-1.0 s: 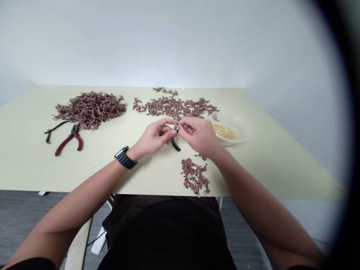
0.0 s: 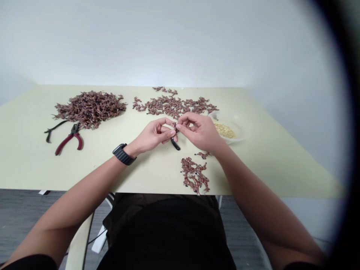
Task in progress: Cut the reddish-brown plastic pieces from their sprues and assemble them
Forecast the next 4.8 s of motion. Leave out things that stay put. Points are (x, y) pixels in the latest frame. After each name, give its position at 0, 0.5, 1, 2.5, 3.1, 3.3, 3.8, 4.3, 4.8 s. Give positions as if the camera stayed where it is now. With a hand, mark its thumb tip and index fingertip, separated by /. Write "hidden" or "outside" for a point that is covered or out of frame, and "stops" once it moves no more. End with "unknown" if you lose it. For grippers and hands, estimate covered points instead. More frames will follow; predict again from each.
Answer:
black-handled pliers: (175, 143) (175, 143) (175, 143) (175, 143) (178, 131) (184, 119) (174, 122) (175, 125) (181, 122)
small reddish-brown plastic piece: (175, 127) (175, 128) (175, 126) (175, 128) (159, 120) (164, 122) (166, 125) (168, 125) (166, 122)
left hand: (178, 132)/(175, 129) (177, 134)/(175, 128) (177, 131)/(174, 130) (176, 134)/(175, 127) (164, 120)/(160, 121) (169, 123)/(167, 123) (174, 128)/(168, 135) (177, 129)/(168, 137) (168, 124)/(171, 128)
right hand: (178, 127)/(179, 128) (174, 127)/(178, 130) (179, 126)/(179, 129) (175, 126)/(181, 130) (180, 136)/(183, 139) (193, 114)/(192, 120) (174, 127)/(178, 117) (173, 132)/(175, 128) (178, 124)/(184, 128)

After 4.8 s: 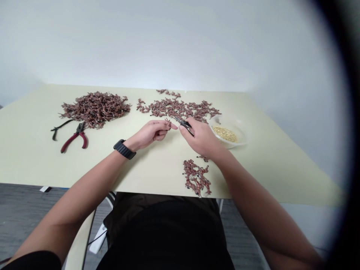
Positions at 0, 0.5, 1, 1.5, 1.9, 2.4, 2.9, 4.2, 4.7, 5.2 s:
black-handled pliers: (184, 124) (182, 131) (182, 132) (183, 129) (178, 126) (185, 126) (185, 127) (186, 127) (186, 129) (182, 128)
left hand: (172, 126)/(175, 130) (168, 128)/(171, 134) (169, 129)/(171, 135) (169, 125)/(171, 130) (167, 125)/(174, 115) (169, 121)/(171, 125) (170, 123)/(171, 128) (171, 125)/(169, 131) (172, 126)/(171, 131) (171, 129)/(176, 121)
right hand: (181, 126)/(186, 131) (180, 135)/(183, 134) (180, 136)/(182, 134) (180, 133)/(186, 134) (178, 128)/(182, 138) (182, 130)/(183, 125) (182, 131)/(183, 129) (183, 131)/(183, 127) (183, 132)/(183, 129) (183, 129)/(185, 139)

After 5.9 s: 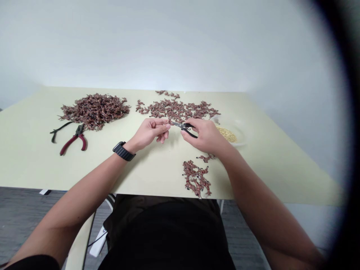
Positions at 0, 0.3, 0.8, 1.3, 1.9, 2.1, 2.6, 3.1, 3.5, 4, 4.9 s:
black-handled pliers: (186, 128) (186, 128) (183, 126) (184, 128) (183, 127) (178, 125) (184, 124) (183, 127) (183, 126) (181, 131) (182, 127)
left hand: (172, 126)/(169, 133) (172, 127)/(170, 134) (172, 127)/(174, 127) (170, 124)/(169, 128) (170, 123)/(170, 127) (171, 126)/(173, 117) (168, 120)/(172, 120) (169, 122)/(167, 128) (169, 122)/(168, 128) (162, 124)/(172, 117) (171, 125)/(173, 126)
right hand: (183, 132)/(185, 131) (182, 133)/(185, 132) (181, 128)/(186, 136) (181, 132)/(183, 131) (180, 131)/(184, 132) (176, 127)/(181, 136) (181, 128)/(184, 129) (179, 130)/(183, 133) (179, 130)/(184, 133) (178, 125)/(181, 138) (178, 128)/(183, 135)

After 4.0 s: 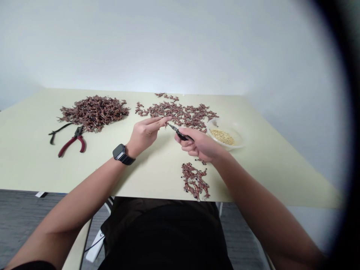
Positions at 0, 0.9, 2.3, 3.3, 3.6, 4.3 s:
left hand: (162, 126)/(171, 119) (170, 128)/(172, 129) (163, 128)/(170, 118) (167, 133)/(168, 131) (165, 133)/(167, 131) (165, 125)/(164, 128)
right hand: (178, 128)/(180, 141) (177, 130)/(182, 138) (176, 127)/(178, 140) (178, 134)/(179, 126) (179, 134)/(179, 124) (175, 128)/(175, 140)

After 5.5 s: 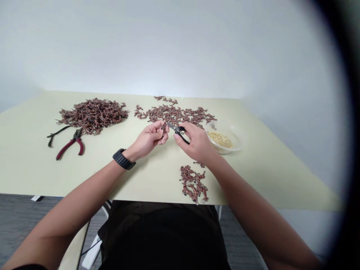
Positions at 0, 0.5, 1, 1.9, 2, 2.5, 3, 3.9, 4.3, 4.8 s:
small reddish-brown plastic piece: (164, 127) (168, 128) (166, 125) (166, 127) (166, 127) (166, 127) (167, 125) (168, 128) (165, 129) (72, 102)
left hand: (167, 136)/(167, 132) (169, 128)/(172, 130) (168, 128)/(170, 125) (170, 131)/(170, 126) (170, 131)/(170, 126) (170, 132)/(170, 129) (168, 126)/(170, 131) (171, 128)/(170, 137) (165, 127)/(166, 132) (81, 104)/(76, 107)
right hand: (176, 136)/(176, 130) (175, 136)/(177, 136) (177, 134)/(180, 136) (175, 136)/(178, 140) (175, 135)/(180, 142) (175, 133)/(178, 143) (177, 135)/(179, 129) (177, 136)/(177, 132) (179, 136)/(179, 130) (172, 140)/(173, 136)

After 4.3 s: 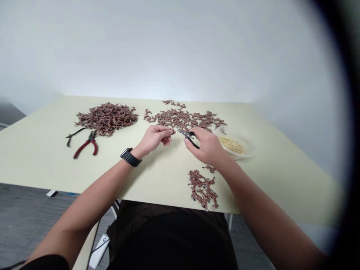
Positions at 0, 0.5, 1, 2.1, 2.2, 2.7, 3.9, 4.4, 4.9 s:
black-handled pliers: (189, 137) (184, 140) (178, 146) (187, 147) stops
small reddish-brown plastic piece: (173, 132) (87, 106) hidden hidden hidden hidden hidden hidden hidden
small reddish-brown plastic piece: hidden hidden hidden (160, 126) (160, 126) (159, 121) (183, 136) (182, 138) (179, 135)
left hand: (173, 130)/(174, 135) (96, 107)/(91, 110) unknown
right hand: (187, 140)/(187, 134) (180, 144)/(181, 140) (176, 149)/(179, 142) (218, 140)/(216, 141) (217, 139)/(216, 140) (220, 134)/(218, 134) (186, 136)/(187, 139) (184, 141)/(185, 142) (187, 134)/(189, 136)

